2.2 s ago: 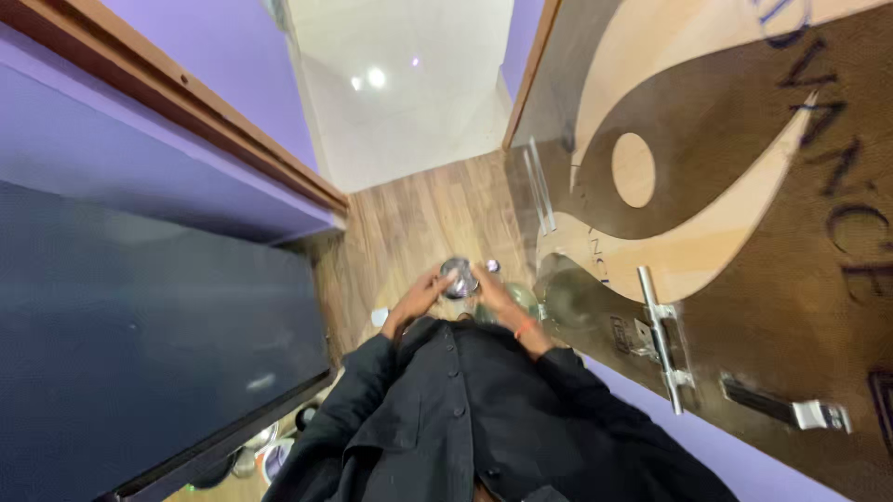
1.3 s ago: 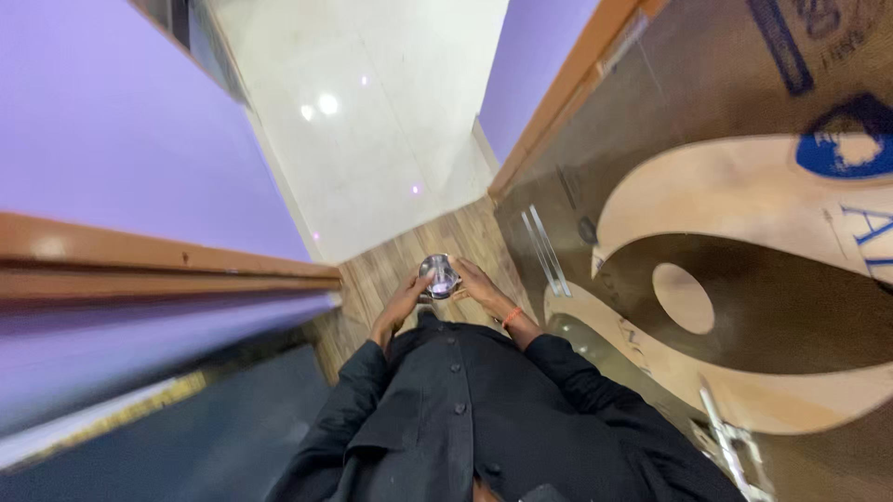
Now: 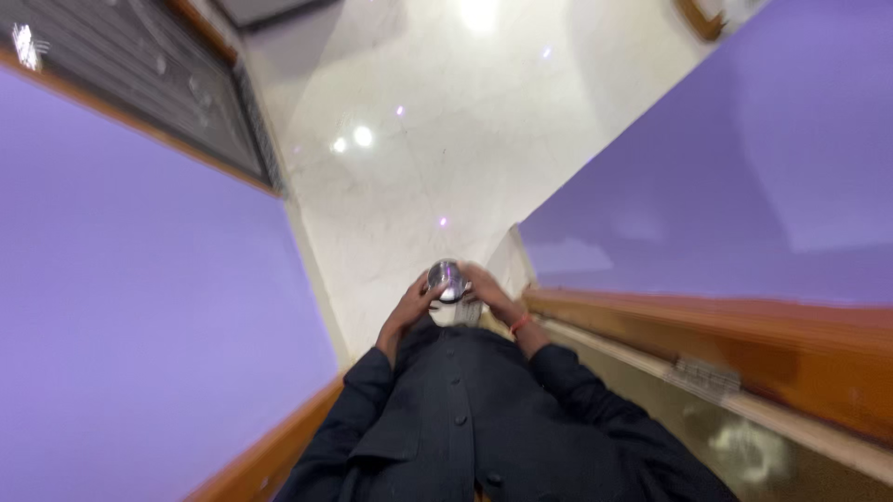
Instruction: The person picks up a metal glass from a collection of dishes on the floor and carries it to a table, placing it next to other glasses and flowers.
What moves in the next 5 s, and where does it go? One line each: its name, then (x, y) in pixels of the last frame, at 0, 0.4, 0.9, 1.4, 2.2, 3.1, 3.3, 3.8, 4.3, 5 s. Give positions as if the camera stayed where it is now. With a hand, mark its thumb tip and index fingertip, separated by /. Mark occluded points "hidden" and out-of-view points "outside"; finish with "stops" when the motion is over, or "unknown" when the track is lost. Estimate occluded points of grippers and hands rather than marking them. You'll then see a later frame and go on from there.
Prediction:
steel drinking glass: (446, 280) (465, 216) (455, 91) (479, 37) outside outside outside outside outside outside
left hand: (445, 279)/(443, 265) (461, 210)/(463, 207) (454, 79)/(459, 86) (478, 23)/(480, 36) outside outside outside outside outside outside
right hand: (460, 262)/(451, 262) (483, 192)/(472, 205) (476, 70)/(467, 90) (500, 16)/(485, 41) outside outside outside outside outside outside

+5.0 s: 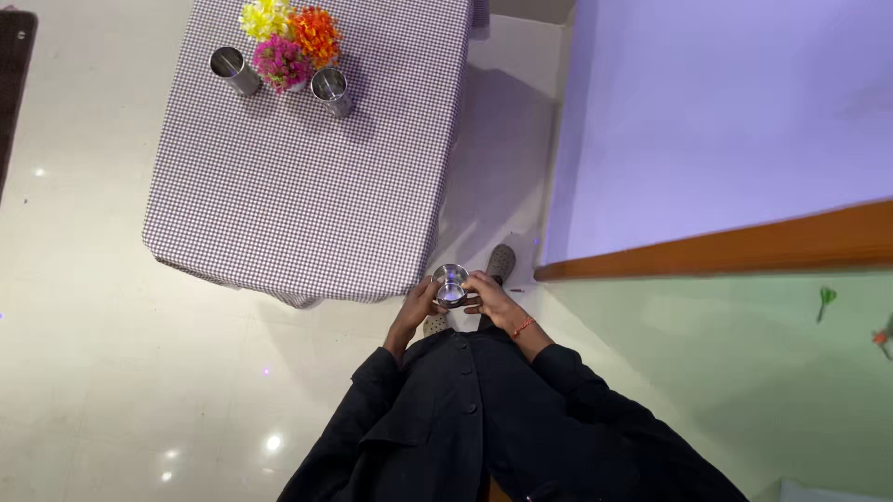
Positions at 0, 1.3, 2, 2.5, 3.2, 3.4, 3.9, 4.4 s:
steel drinking glass: (449, 284) (454, 97) outside outside outside outside outside outside
left hand: (438, 280)/(446, 284) (441, 103)/(441, 114) outside outside outside outside outside outside
right hand: (464, 283)/(461, 281) (464, 79)/(456, 86) outside outside outside outside outside outside

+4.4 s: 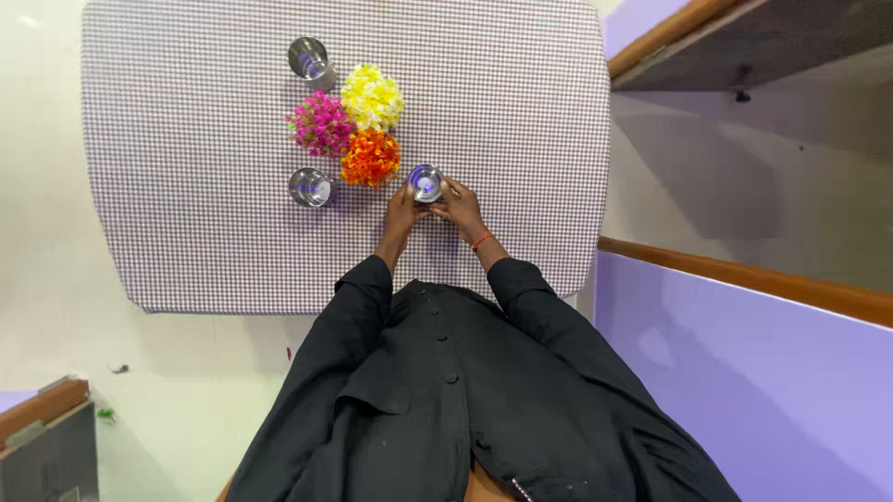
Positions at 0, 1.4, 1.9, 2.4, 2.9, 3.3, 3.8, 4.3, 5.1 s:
left hand: (409, 185)/(415, 178) (379, 317)/(379, 332) (309, 364)/(317, 369) (272, 407)/(287, 412) (209, 431)/(226, 427) (176, 440)/(198, 435) (79, 445)/(106, 440) (46, 450)/(70, 446) outside
right hand: (441, 182)/(438, 178) (399, 320)/(405, 324) (376, 356)/(390, 344) (292, 369)/(307, 356) (224, 389)/(247, 367) (187, 381)/(223, 363) (111, 385)/(138, 367) outside/(14, 388) outside

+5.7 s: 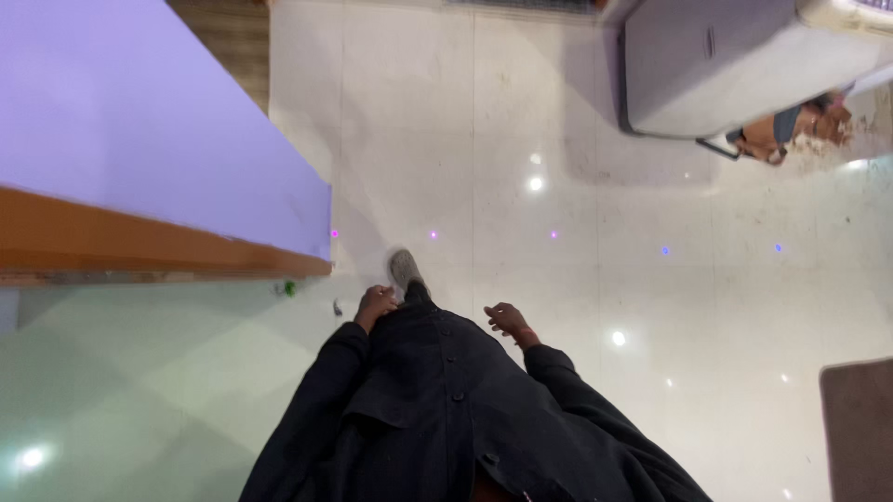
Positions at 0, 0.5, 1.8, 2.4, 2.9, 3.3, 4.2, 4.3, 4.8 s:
left hand: (400, 281)/(398, 290) (364, 215)/(363, 228) (287, 31)/(295, 49) outside/(216, 5) (161, 2)/(181, 21) outside outside outside outside
right hand: (480, 306)/(486, 312) (427, 190)/(438, 193) (359, 14)/(374, 25) outside outside outside outside outside outside

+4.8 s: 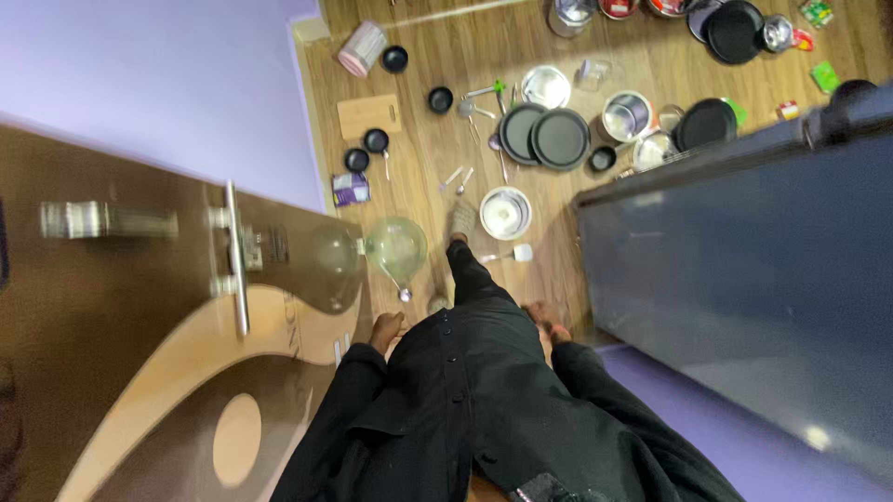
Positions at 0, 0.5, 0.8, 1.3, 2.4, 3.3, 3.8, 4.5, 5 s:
left hand: (409, 310)/(410, 318) (403, 160)/(397, 167) (401, 124)/(395, 133) (412, 64)/(396, 72) outside outside outside outside outside
right hand: (522, 309)/(529, 314) (522, 173)/(521, 182) (541, 150)/(537, 160) (523, 125)/(518, 142) (544, 15)/(537, 31) outside outside outside outside

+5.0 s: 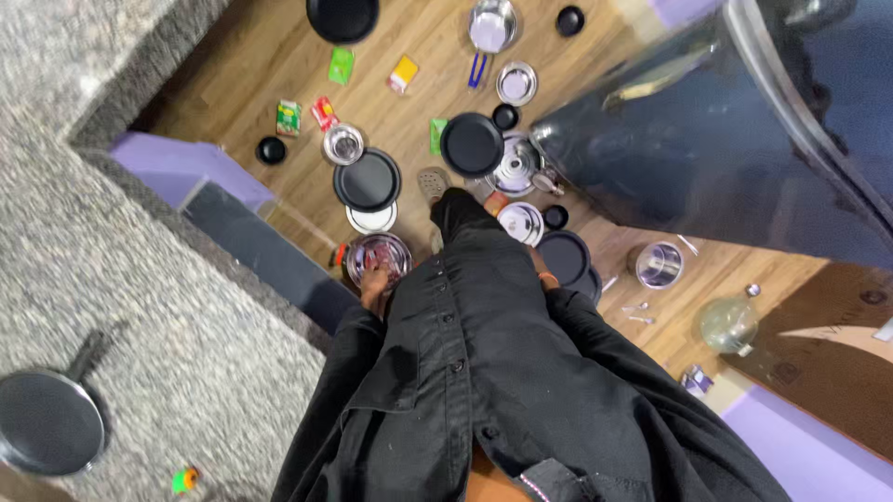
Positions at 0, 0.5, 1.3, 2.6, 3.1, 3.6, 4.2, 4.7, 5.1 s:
left hand: (389, 251)/(393, 255) (348, 153)/(345, 162) (335, 86)/(331, 96) outside outside outside outside outside outside
right hand: (510, 258)/(511, 257) (473, 153)/(471, 163) (478, 120)/(479, 136) outside outside outside outside outside outside

